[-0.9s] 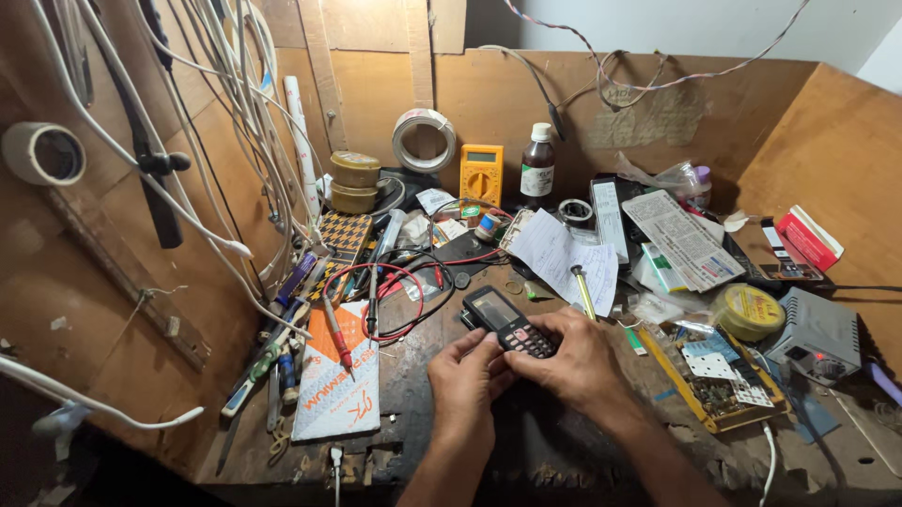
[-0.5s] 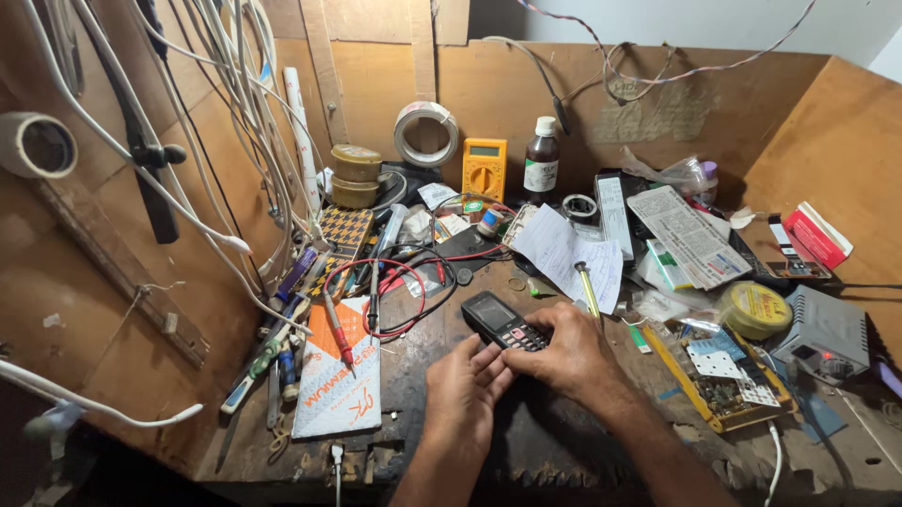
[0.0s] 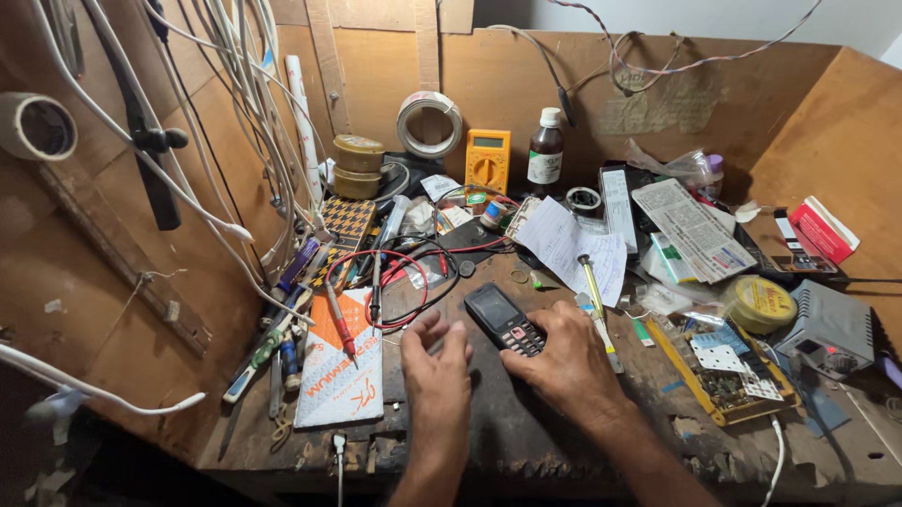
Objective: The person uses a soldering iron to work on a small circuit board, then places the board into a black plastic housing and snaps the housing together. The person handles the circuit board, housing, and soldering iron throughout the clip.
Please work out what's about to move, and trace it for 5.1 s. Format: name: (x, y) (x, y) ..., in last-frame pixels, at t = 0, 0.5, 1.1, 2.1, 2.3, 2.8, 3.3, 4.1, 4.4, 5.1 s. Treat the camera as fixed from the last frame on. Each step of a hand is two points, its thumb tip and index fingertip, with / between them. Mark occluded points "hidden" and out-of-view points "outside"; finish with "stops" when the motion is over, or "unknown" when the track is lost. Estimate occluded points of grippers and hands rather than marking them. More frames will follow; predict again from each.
black keypad mobile phone: (506, 321) (514, 317) (512, 315) (537, 325) (537, 329) (534, 320) (534, 314) (533, 337) (545, 310) (530, 318)
left hand: (456, 326)/(439, 316) (481, 306)/(498, 278) (475, 314)/(488, 288) (507, 315)/(507, 297) (509, 319)/(505, 304) (507, 303)/(504, 292) (506, 302)/(499, 283) (523, 289)/(522, 288) (538, 287)/(533, 283) (505, 319)/(507, 305)
right hand: (508, 356)/(527, 322) (507, 350)/(529, 308) (538, 330)/(542, 314) (565, 319)/(558, 312) (563, 321)/(554, 313) (558, 334)/(561, 299) (563, 325)/(568, 292) (536, 292)/(537, 288) (557, 273)/(559, 271) (557, 290)/(553, 283)

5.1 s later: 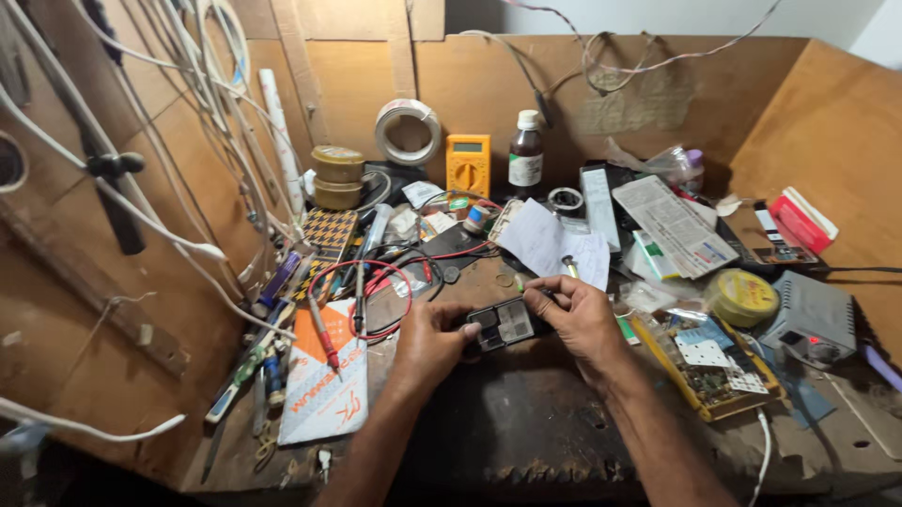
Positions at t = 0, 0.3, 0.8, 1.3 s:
black keypad mobile phone: (505, 324) (505, 321) (396, 233) (410, 234)
left hand: (481, 326)/(483, 312) (476, 321)/(481, 307) (387, 248)/(379, 242) (395, 250)/(382, 241)

